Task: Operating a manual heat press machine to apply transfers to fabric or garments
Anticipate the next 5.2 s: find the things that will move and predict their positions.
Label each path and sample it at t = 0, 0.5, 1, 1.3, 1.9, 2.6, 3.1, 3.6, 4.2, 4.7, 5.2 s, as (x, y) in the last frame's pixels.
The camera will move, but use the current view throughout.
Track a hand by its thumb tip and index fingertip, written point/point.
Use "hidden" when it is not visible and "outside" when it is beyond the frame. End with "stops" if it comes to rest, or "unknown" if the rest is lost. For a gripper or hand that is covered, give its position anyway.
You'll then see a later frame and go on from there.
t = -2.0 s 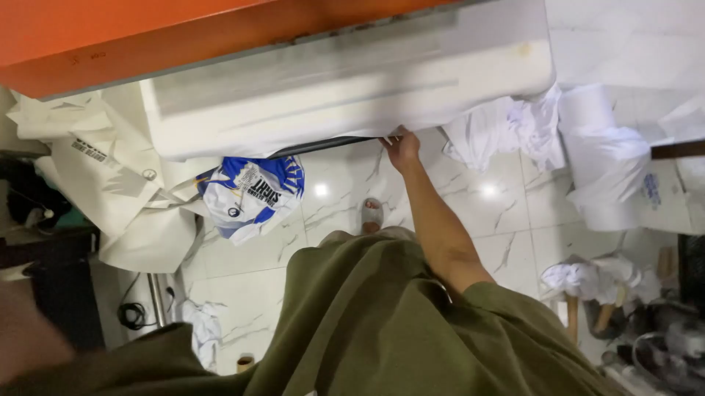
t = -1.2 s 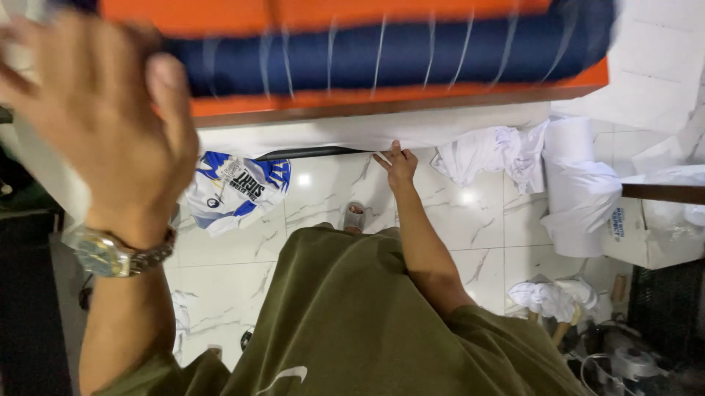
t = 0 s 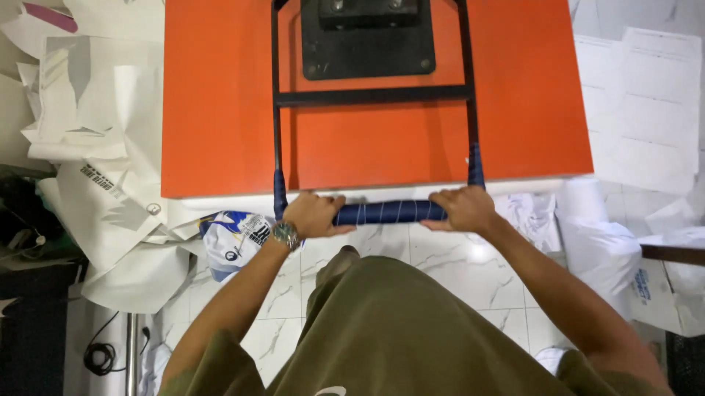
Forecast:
orange heat press lid with lever handle: (374, 99) (367, 112) (366, 110) (374, 113) (382, 118) stops
left hand: (354, 232)/(341, 205) (345, 205)/(323, 214) (346, 206)/(325, 213) (347, 207)/(325, 215) (341, 200)/(322, 214) (335, 198)/(323, 204) stops
right hand: (423, 226)/(432, 200) (419, 198)/(433, 208) (424, 193)/(438, 208) (426, 198)/(438, 210) (428, 201)/(438, 209) stops

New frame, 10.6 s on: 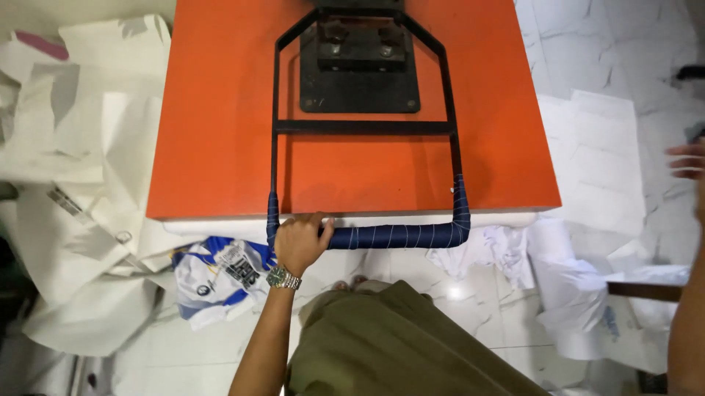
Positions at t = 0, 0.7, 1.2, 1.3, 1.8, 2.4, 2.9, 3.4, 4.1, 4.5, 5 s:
left hand: (331, 220)/(323, 221) (430, 258)/(422, 208) (502, 316)/(528, 286) (496, 297)/(507, 271) (393, 267)/(390, 263) (368, 251)/(365, 234) (343, 214)/(331, 233) (341, 215)/(331, 206) (340, 216)/(322, 184) stops

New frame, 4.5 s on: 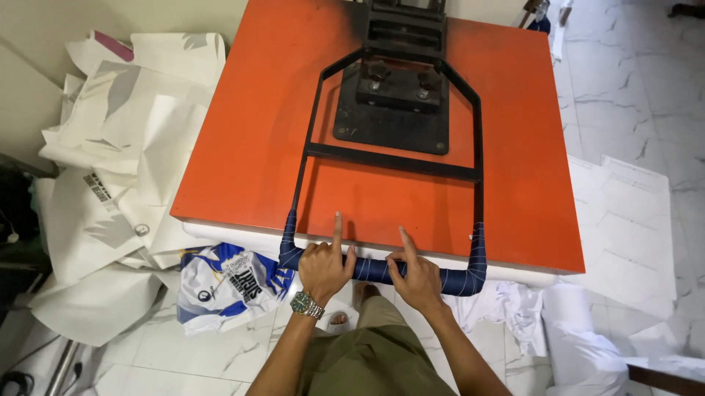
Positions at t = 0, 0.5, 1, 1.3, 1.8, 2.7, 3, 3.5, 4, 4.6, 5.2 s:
orange heat press lid with lever handle: (392, 162) (391, 162) (389, 162) (389, 162) (390, 163) (392, 164) (389, 167) (389, 166) (390, 168) (394, 154) (406, 132)
left hand: (351, 248)/(338, 213) (351, 248)/(341, 215) (352, 246)/(345, 236) (353, 246)/(344, 240) (353, 247)/(345, 245) (354, 246)/(346, 244) (358, 250)/(335, 268) (357, 250)/(334, 271) (358, 250)/(335, 269) (366, 244)/(348, 255) (338, 289)/(344, 265)
right hand: (391, 263)/(400, 229) (388, 259)/(398, 227) (384, 258)/(383, 249) (383, 257)/(382, 256) (373, 263)/(377, 261) (395, 284)/(419, 275) (393, 283)/(419, 274) (393, 280)/(423, 277) (392, 281)/(421, 278) (406, 285)/(439, 275) (454, 287)/(474, 253)

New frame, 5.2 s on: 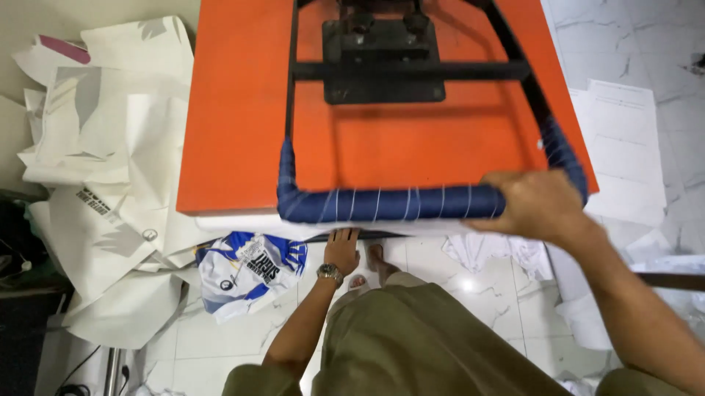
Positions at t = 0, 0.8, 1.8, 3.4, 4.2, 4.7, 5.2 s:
orange heat press lid with lever handle: (397, 88) (128, 177) stops
white padded sliding lower platen: (380, 225) (381, 234) (364, 324) outside (120, 289) stops
sublimation transfer paper sheet: hidden (336, 207) (341, 258) (106, 191) (171, 183) stops
long white fabric with blue and yellow jersey prints: hidden (492, 205) (492, 205) (492, 205) (348, 260) (321, 254) (214, 264)
left hand: (356, 252)/(357, 229) (369, 309)/(359, 278) (189, 373)/(181, 365) (56, 215)/(24, 200) (172, 360)/(182, 353) (153, 356)/(150, 353) (42, 371)/(53, 365)
right hand: (470, 227)/(483, 193) (399, 297)/(394, 297) outside outside (176, 223)/(176, 216) (186, 182)/(193, 179) (90, 175)/(91, 172)

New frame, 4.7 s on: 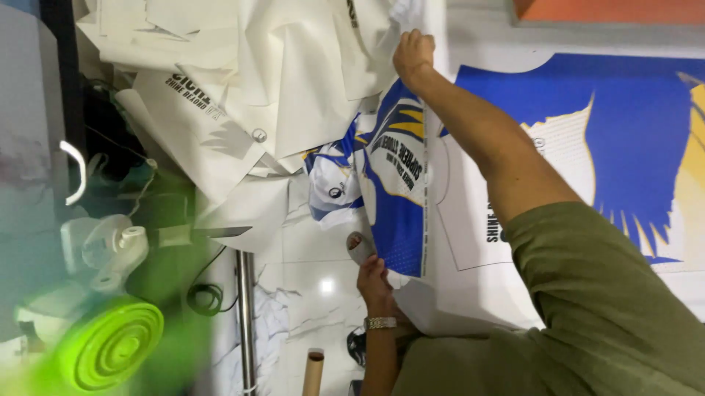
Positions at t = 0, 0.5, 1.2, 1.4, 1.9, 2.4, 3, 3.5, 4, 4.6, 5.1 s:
long white fabric with blue and yellow jersey prints: (540, 160) (444, 165) (375, 169) (386, 170) (396, 181) (396, 175) (599, 190) (686, 212) (648, 178) (599, 180) (621, 181)
left hand: (381, 261)/(375, 258) (263, 274)/(266, 269) (288, 268)/(298, 254) (368, 259)/(382, 248) (345, 266)/(352, 259) (351, 264)/(348, 264) (464, 250)/(435, 228) (634, 298)/(620, 284) outside outside outside
right hand: (406, 60)/(411, 57) (275, 44)/(273, 40) (298, 42)/(307, 38) (380, 63)/(381, 62) (354, 67)/(348, 63) (342, 83)/(331, 72) (413, 113)/(411, 96) outside outside outside outside

